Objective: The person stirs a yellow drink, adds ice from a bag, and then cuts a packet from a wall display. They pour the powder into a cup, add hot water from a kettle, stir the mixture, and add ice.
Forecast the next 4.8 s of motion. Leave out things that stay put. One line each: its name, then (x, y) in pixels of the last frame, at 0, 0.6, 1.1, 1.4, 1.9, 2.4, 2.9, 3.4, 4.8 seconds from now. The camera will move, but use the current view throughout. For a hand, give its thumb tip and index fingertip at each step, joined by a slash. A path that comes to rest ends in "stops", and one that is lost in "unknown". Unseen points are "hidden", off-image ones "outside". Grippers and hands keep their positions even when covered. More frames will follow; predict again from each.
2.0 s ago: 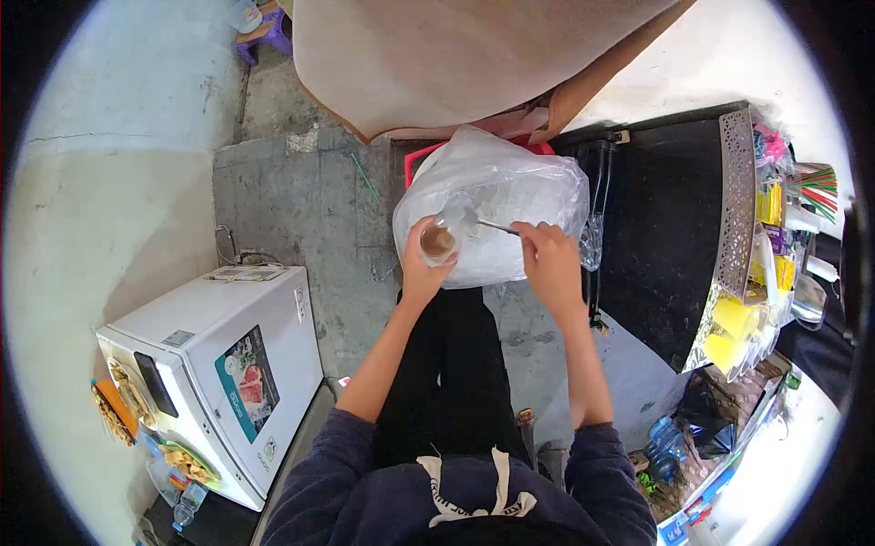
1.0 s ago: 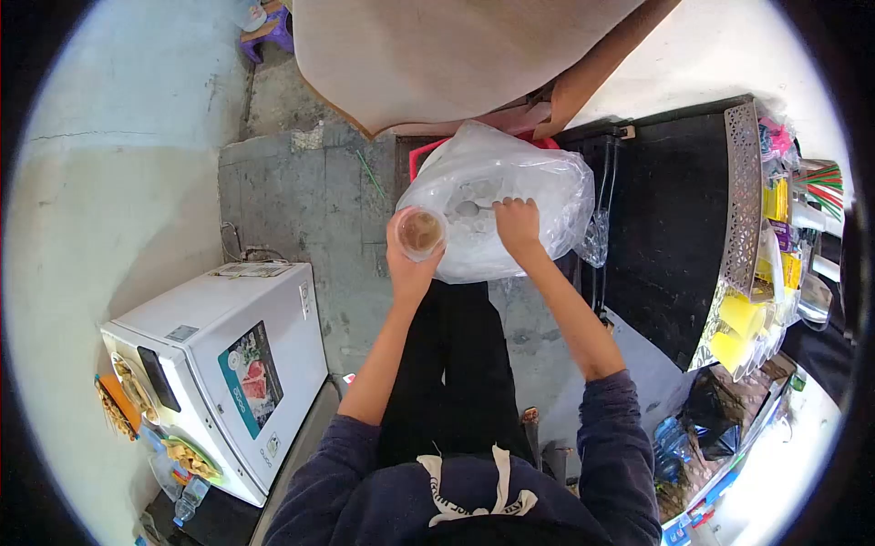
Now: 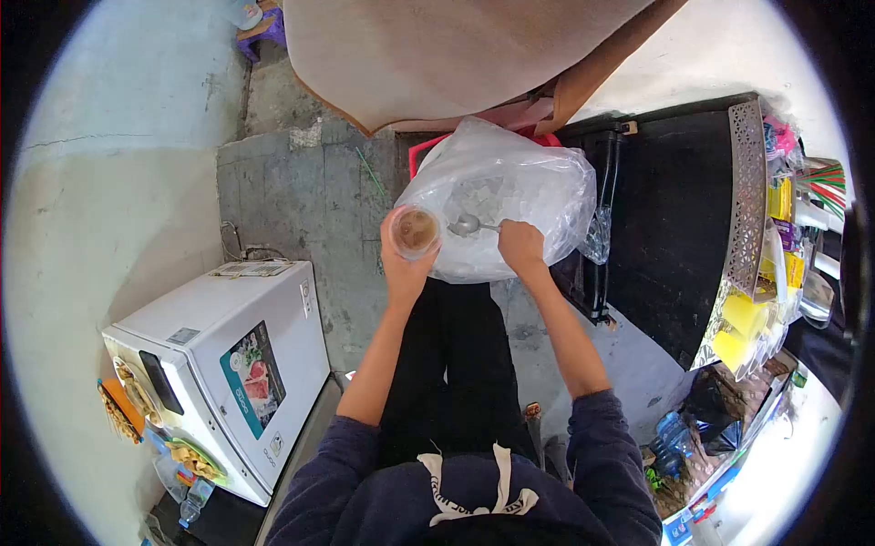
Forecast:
clear plastic cup of light brown iced drink: (414, 231) (415, 233) (428, 237) (451, 248) (594, 418) (667, 478) (718, 445) (777, 395) (778, 322)
metal spoon: (481, 225) (487, 226) (500, 230) (514, 246) (649, 397) (686, 485) (717, 459) (782, 383) (800, 319)
left hand: (440, 241)/(406, 207) (440, 243)/(408, 210) (453, 247)/(423, 211) (478, 262)/(446, 219) (585, 434)/(612, 391) (651, 486)/(676, 467) (704, 452)/(725, 435) (766, 406)/(783, 383) (769, 344)/(772, 329)
right hand: (506, 233)/(506, 235) (500, 224)/(498, 223) (538, 248)/(532, 241) (551, 289)/(547, 279) (629, 430)/(621, 426) (670, 500)/(669, 497) (701, 473)/(705, 468) (769, 395)/(768, 395) (789, 333)/(789, 331)

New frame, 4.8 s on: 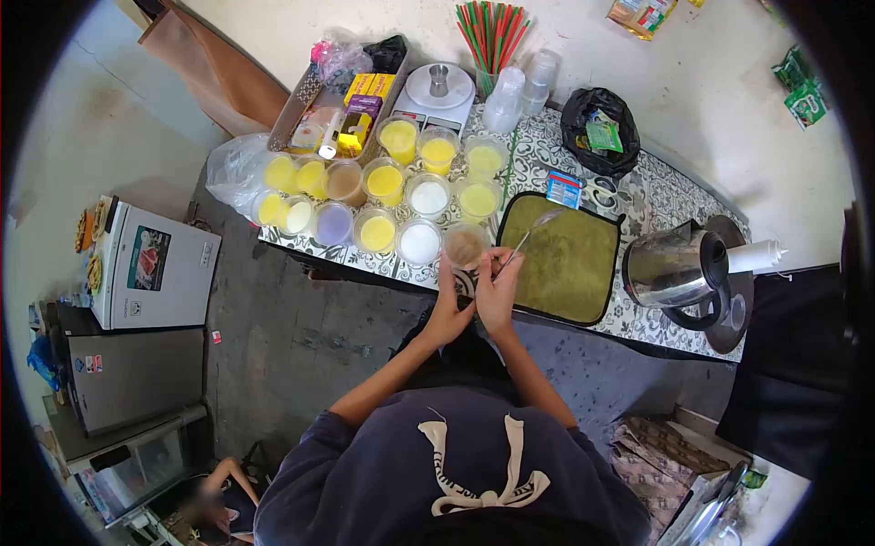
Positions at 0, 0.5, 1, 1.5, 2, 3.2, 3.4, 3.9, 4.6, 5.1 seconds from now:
clear plastic cup of light brown iced drink: (465, 247) (465, 239) (464, 237) (464, 237) (465, 238) (466, 223) stops
metal spoon: (526, 238) (525, 234) (535, 237) (546, 144) (530, 121) (530, 141) (539, 151) (605, 272) (601, 281) (599, 286)
left hand: (478, 301)/(445, 254) (480, 295)/(449, 244) (474, 299)/(443, 250) (487, 266)/(449, 232) (481, 255)/(446, 235) (486, 242)/(446, 218) (487, 278)/(448, 241) (506, 318)/(515, 284) (556, 165)/(515, 133) (524, 116)/(488, 97)
right hand: (484, 255)/(497, 260) (483, 248)/(496, 254) (509, 257)/(507, 265) (508, 168)/(527, 170) (497, 144)/(512, 146) (497, 176)/(514, 175) (520, 182)/(527, 190) (592, 300)/(604, 289) (597, 175)/(613, 150) (513, 84)/(516, 61)

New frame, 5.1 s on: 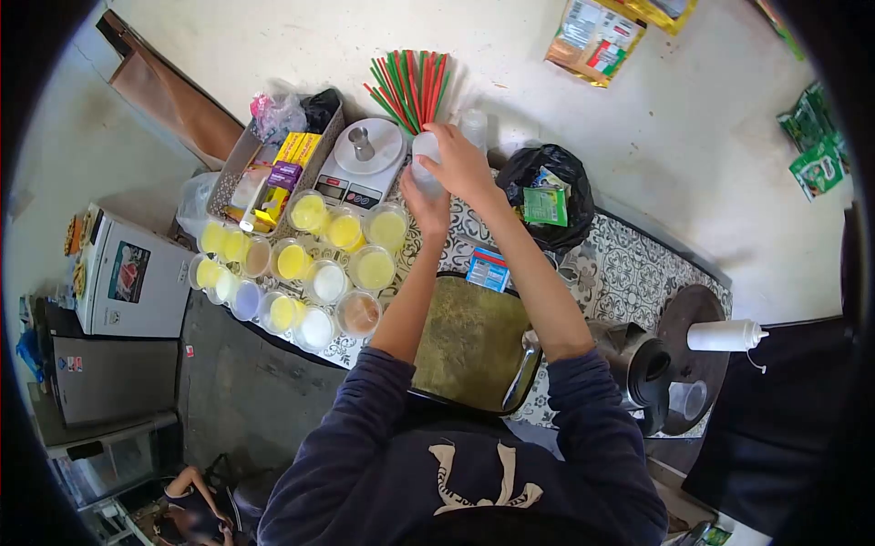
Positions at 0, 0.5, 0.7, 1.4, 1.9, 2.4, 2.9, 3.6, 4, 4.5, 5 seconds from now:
clear plastic cup for dark brown drink: (425, 153) (423, 148) (430, 117) (470, 315) (483, 336) stops
blue and red powder sachet: (488, 269) (488, 269) (488, 269) (488, 269) (508, 269) (532, 290) (513, 331) (492, 328) (490, 328) (490, 334) (491, 325)
left hand: (450, 184)/(409, 164) (444, 182)/(407, 167) (452, 183)/(401, 166) (478, 340)/(467, 295) (459, 354)/(447, 304) (526, 299)/(529, 288) (495, 330)/(497, 313) (460, 329)/(459, 320) (457, 324)/(457, 315) (457, 324)/(456, 315) (461, 316)/(460, 307)
right hand: (420, 157)/(429, 126) (417, 150)/(423, 124) (427, 123)/(439, 92) (502, 322)/(508, 299) (507, 276)/(507, 266) (545, 302)/(562, 286) (518, 348)/(521, 336) (514, 348)/(517, 337) (509, 345)/(510, 333) (500, 350)/(505, 344) (493, 355)/(509, 326)

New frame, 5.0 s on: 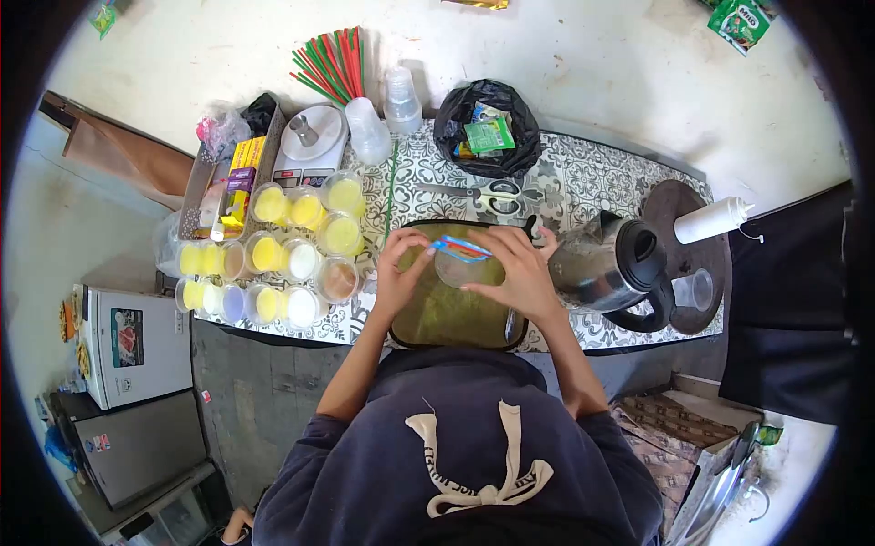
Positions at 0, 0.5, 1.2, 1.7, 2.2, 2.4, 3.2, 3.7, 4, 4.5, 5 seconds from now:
metal spoon: (509, 326) (509, 326) (509, 326) (509, 326) (509, 326) (509, 326) (509, 326) (509, 326) (509, 326) (509, 326) (519, 300)
blue and red powder sachet: (462, 250) (478, 112) (491, 122) stops
steel electric kettle with black handle: (611, 269) (611, 269) (599, 271) (560, 311) (513, 329) (506, 329) (497, 338) (499, 341) (547, 313) (607, 285) (621, 316)
left hand: (432, 252)/(428, 243) (473, 128)/(471, 124) (458, 292)/(439, 234) (477, 277)/(459, 241) (476, 277)/(458, 243) (476, 277)/(460, 245) (476, 276)/(459, 245) (476, 276)/(460, 247) (472, 278)/(457, 246) (471, 278)/(457, 245) (482, 277)/(462, 244)
right hand: (471, 276)/(477, 242) (654, 288)/(675, 279) (636, 302)/(648, 305) (612, 316)/(645, 305) (568, 306)/(609, 281) (563, 298)/(602, 275) (566, 297)/(605, 275) (575, 296)/(610, 280) (616, 299)/(640, 298) (651, 318)/(664, 325) (521, 319)/(508, 307)

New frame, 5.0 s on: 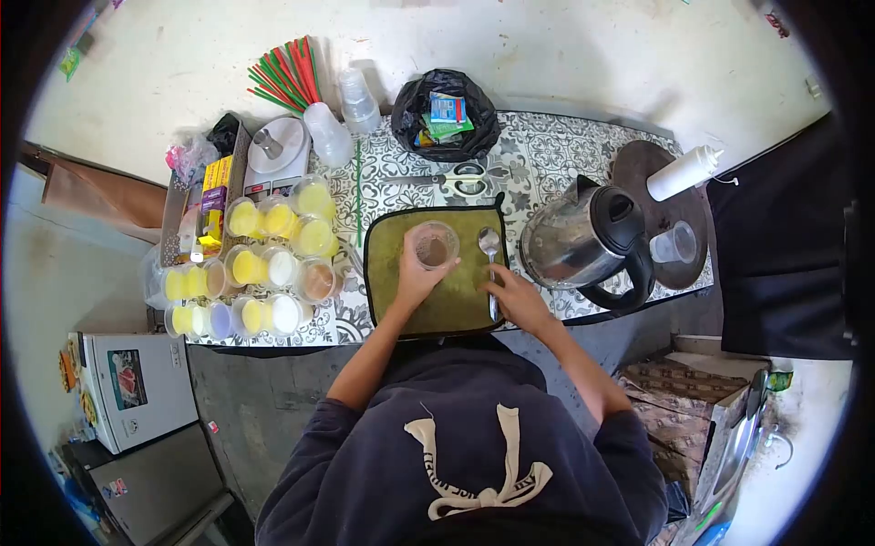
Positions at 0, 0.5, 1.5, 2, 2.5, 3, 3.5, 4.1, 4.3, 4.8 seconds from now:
metal spoon: (491, 269) (474, 222) (432, 137) (426, 102) (422, 108) (423, 159) (420, 188) (433, 188) (442, 195) (426, 204)
clear plastic cup for dark brown drink: (433, 246) (433, 244) (420, 160) (423, 132) (421, 129) (420, 161) (430, 203) (437, 212) (442, 217) (437, 210)
left hand: (456, 258)/(432, 228) (455, 258)/(433, 227) (437, 175)/(445, 129) (444, 146)/(446, 108) (447, 143)/(438, 103) (455, 176)/(429, 136) (461, 209)/(427, 170) (469, 216)/(430, 183) (471, 221)/(436, 185) (464, 231)/(439, 183)
right hand: (503, 295)/(487, 284) (498, 216)/(491, 202) (437, 111)/(427, 116) (420, 79)/(411, 82) (416, 88)/(413, 91) (435, 159)/(425, 151) (449, 210)/(441, 196) (476, 208)/(471, 202) (467, 219)/(463, 212) (469, 231)/(450, 219)

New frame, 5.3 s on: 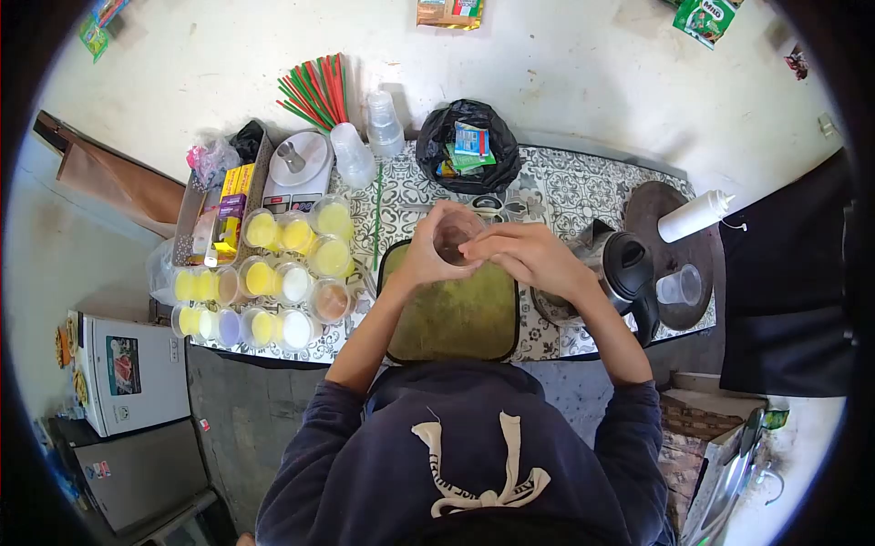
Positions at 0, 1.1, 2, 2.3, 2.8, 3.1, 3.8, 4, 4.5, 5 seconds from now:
metal spoon: (459, 250) (465, 219) hidden hidden hidden (458, 222) (458, 217) (458, 216) (462, 260) (411, 347)
clear plastic cup for dark brown drink: (457, 238) (458, 213) (452, 223) (454, 226) (450, 224) (453, 222) (449, 212) (447, 217) (448, 263) (408, 343)
left hand: (479, 265)/(467, 213) (483, 240)/(479, 191) (481, 250)/(470, 199) (480, 251)/(468, 202) (477, 248)/(464, 198) (474, 247)/(468, 200) (472, 238)/(465, 197) (475, 239)/(461, 194) (477, 273)/(447, 235) (442, 354)/(411, 320)
right hand: (491, 258)/(471, 249) (483, 213)/(470, 206) (471, 234)/(460, 226) (475, 233)/(464, 223) (472, 237)/(459, 226) (472, 223)/(463, 212) (464, 204)/(452, 203) (468, 212)/(461, 204) (475, 253)/(466, 245) (434, 356)/(416, 353)

